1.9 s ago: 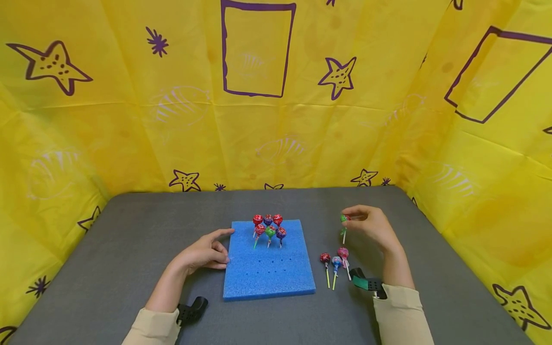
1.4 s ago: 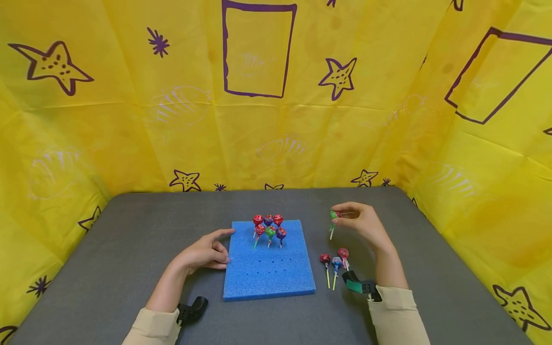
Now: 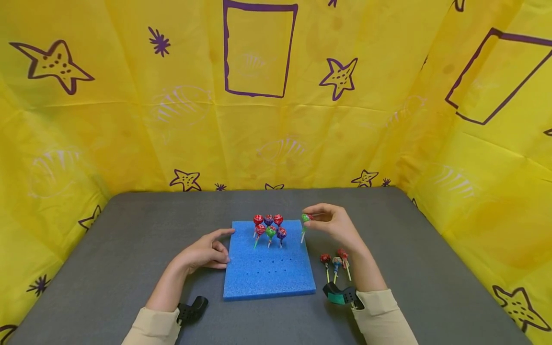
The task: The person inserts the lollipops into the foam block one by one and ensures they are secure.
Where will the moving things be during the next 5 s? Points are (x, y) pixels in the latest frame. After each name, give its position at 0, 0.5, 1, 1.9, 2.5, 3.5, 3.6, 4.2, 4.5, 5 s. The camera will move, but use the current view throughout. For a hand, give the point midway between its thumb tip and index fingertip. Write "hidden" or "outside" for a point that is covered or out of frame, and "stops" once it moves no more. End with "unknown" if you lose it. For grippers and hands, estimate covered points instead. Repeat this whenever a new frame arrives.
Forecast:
green lollipop: (304, 222) (295, 225) (285, 229) (267, 242) (265, 245) (261, 249) stops
right hand: (302, 219) (292, 222) (282, 226) (262, 240) (260, 243) (256, 248) (256, 248) (254, 250) (255, 249) (257, 246)

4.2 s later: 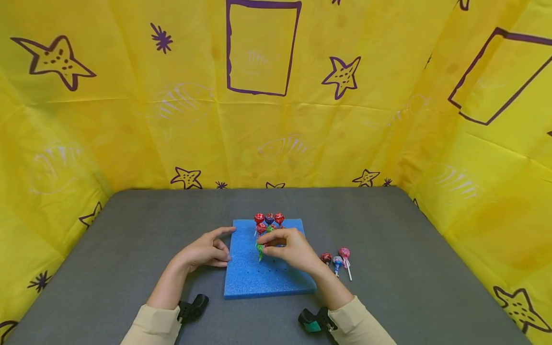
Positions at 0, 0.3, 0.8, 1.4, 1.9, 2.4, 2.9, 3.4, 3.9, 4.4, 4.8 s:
right hand: (255, 249) (256, 248) (258, 244) (270, 234) (286, 224) (302, 219) (320, 217) (334, 221) (341, 238) (339, 249) (338, 252)

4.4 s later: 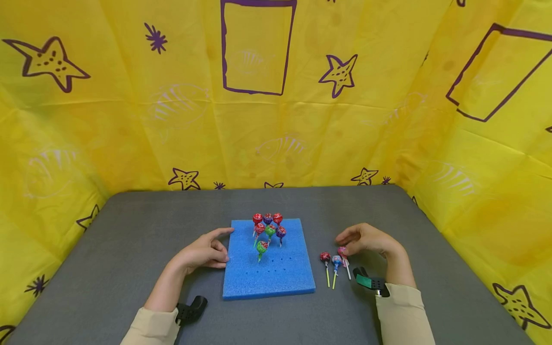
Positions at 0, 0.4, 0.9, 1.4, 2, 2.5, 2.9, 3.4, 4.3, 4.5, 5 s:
pink lollipop: (343, 255) (343, 255) (344, 256) (345, 255) (347, 247) (346, 238) (343, 231) (338, 227) (322, 226) (319, 227) (308, 230)
right hand: (338, 248) (337, 252) (337, 253) (338, 252) (341, 244) (342, 235) (339, 229) (333, 225) (319, 224) (315, 225) (305, 228)

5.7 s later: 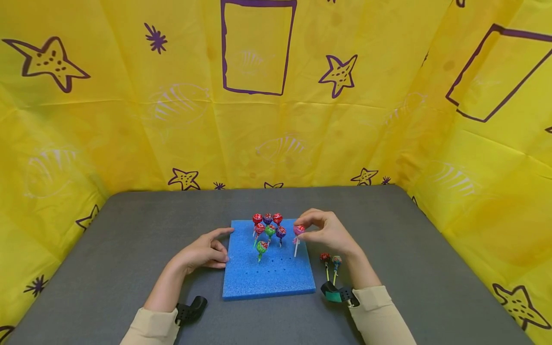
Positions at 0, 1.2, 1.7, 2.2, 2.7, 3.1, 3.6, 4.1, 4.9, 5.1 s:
pink lollipop: (298, 234) (282, 242) (280, 245) (279, 246) stops
right hand: (294, 233) (278, 241) (276, 244) (274, 246) (274, 246) (273, 246) (271, 248) (276, 245) (293, 239) (299, 239)

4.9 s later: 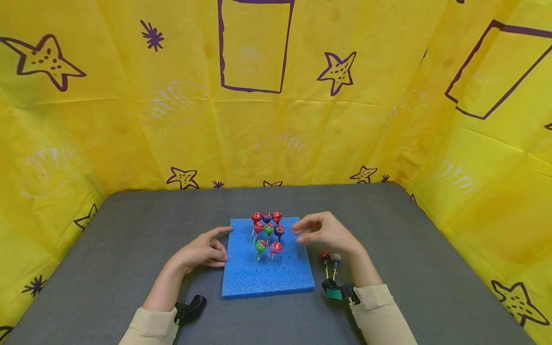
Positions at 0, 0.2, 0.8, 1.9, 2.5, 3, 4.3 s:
right hand: (292, 237) (298, 238) (317, 241) (334, 258) (333, 262) (332, 263) (335, 254)

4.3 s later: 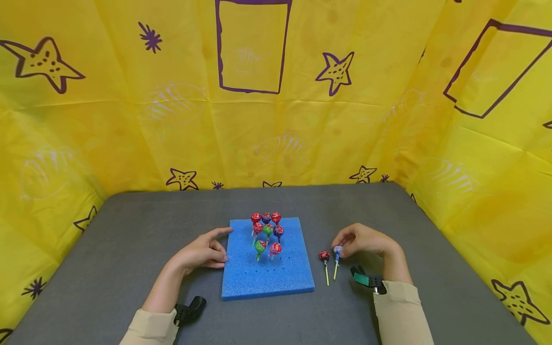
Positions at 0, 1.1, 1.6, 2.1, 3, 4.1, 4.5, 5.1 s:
light blue lollipop: (337, 254) (332, 242) (328, 239) (322, 237) (311, 235) (295, 240) (290, 241) (288, 243)
right hand: (335, 255) (329, 242) (324, 239) (318, 237) (307, 236) (291, 241) (287, 243) (284, 243)

